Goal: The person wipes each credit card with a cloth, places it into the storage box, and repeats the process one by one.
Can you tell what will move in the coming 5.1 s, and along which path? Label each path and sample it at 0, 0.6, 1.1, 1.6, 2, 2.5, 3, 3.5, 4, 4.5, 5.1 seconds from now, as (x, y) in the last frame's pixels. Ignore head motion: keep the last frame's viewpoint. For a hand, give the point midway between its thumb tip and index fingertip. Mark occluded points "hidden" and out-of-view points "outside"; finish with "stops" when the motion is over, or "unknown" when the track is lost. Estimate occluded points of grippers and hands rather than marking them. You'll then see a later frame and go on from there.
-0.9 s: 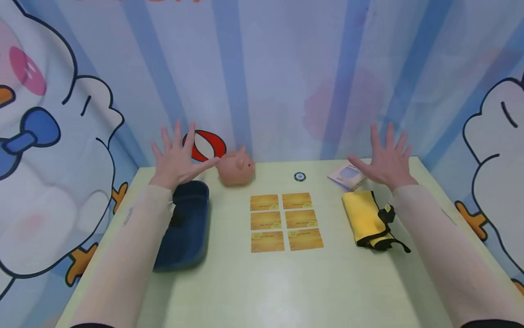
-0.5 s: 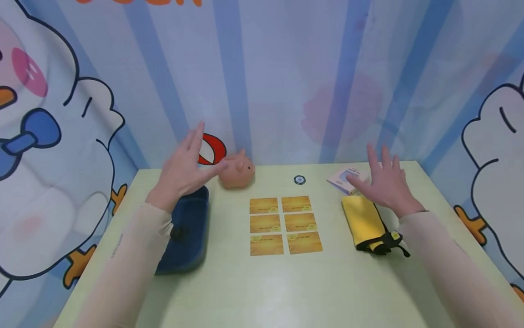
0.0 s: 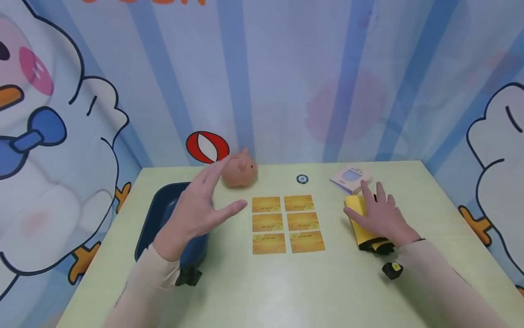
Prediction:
yellow cloth with black trim: (366, 222) (366, 222) (366, 222) (360, 217) (361, 218) (362, 218) (364, 217) (366, 212) (354, 204) (336, 195) (298, 195)
gold credit card: (269, 243) (269, 243) (269, 243) (269, 243) (269, 245) (270, 247) (269, 247) (269, 247) (270, 234) (279, 211) (287, 209)
left hand: (241, 180) (266, 234) (263, 237) (262, 238) (263, 238) (262, 239) (262, 240) (260, 235) (261, 221) (268, 205) (278, 200)
right hand: (346, 192) (346, 207) (348, 209) (349, 209) (353, 208) (355, 208) (359, 205) (360, 200) (346, 189) (328, 183) (295, 194)

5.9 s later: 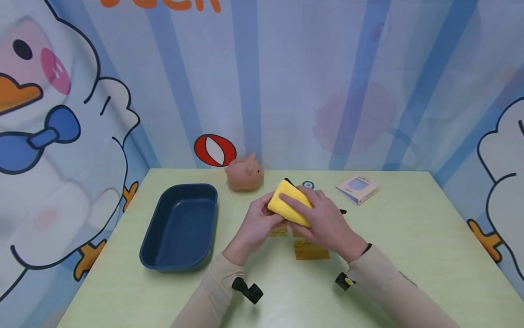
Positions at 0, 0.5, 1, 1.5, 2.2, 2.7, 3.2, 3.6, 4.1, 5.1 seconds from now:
yellow cloth with black trim: (291, 203) (295, 203) (302, 201) (308, 199) (319, 193) (323, 188) (322, 187) (321, 188) (317, 189) (285, 201)
left hand: (286, 199) (280, 197) (276, 195) (275, 195) (274, 194) (275, 201) (276, 201) (274, 201) (277, 201) (281, 197)
right hand: (282, 208) (288, 205) (294, 203) (300, 202) (310, 195) (314, 189) (313, 189) (312, 190) (308, 191) (281, 204)

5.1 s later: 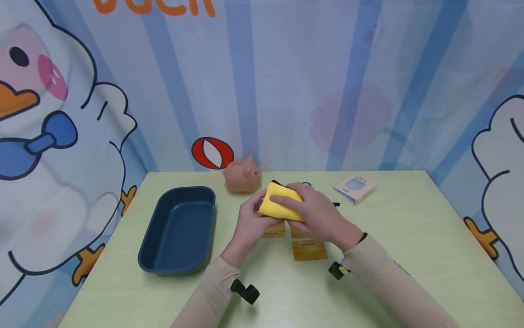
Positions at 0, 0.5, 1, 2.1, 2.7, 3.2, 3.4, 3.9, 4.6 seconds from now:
yellow cloth with black trim: (282, 202) (281, 203) (289, 199) (297, 192) stops
gold credit card: hidden hidden (269, 204) (229, 186) (189, 194) (198, 209) (200, 211) (203, 213) (203, 215)
left hand: (278, 198) (277, 199) (271, 196) (226, 181) (191, 187) (199, 204) (202, 205) (204, 205) (200, 204)
right hand: (278, 205) (278, 207) (284, 202) (291, 196) stops

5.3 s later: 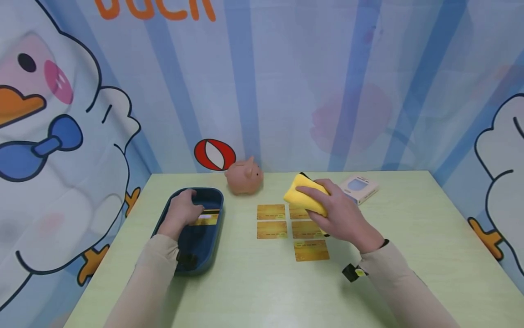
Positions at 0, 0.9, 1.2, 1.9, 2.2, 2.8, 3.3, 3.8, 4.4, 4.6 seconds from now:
yellow cloth with black trim: (307, 195) (314, 195) (317, 197) (318, 199) (316, 199) (313, 201) stops
left hand: (203, 196) (265, 202) (270, 211) (267, 222) stops

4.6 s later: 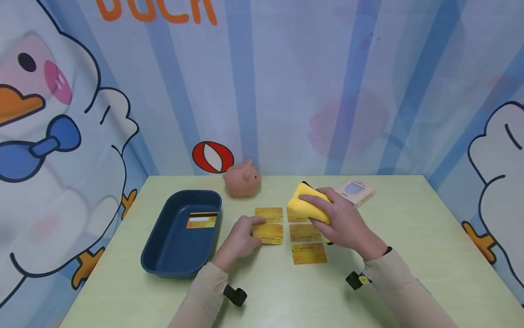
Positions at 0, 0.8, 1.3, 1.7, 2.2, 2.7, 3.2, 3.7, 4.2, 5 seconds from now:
yellow cloth with black trim: (309, 203) (304, 201) (286, 209) (281, 213) (280, 212) (283, 211) (290, 207) (297, 206) (302, 205) (309, 205)
gold credit card: (268, 233) (272, 218) hidden hidden hidden hidden (272, 209) (273, 211) (272, 209) (270, 207)
left hand: (262, 226) (266, 212) (273, 210) (276, 208) (276, 207) (272, 205) (272, 203) (269, 202) (265, 200) (261, 200)
right hand: (302, 205) (296, 204) (281, 212) (276, 216) (273, 215) (277, 213) (283, 210) (289, 209) (294, 208) (300, 207)

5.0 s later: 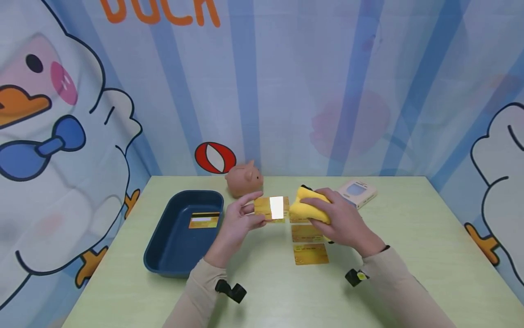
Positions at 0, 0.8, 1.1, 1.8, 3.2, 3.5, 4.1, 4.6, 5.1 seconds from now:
yellow cloth with black trim: (311, 206) (314, 206) (314, 207) (315, 208) (321, 209) (321, 209) (321, 209) (321, 208) (316, 202)
gold credit card: (272, 208) (259, 204) (251, 204) (226, 198) (203, 215) (205, 216) (205, 217) stops
left hand: (263, 200) (252, 198) (245, 198) (225, 199) (201, 208) (203, 206) (201, 207) (200, 208) (219, 189)
right hand: (302, 208) (304, 208) (304, 210) (305, 211) (312, 212) (312, 212) (312, 212) (311, 211) (305, 204)

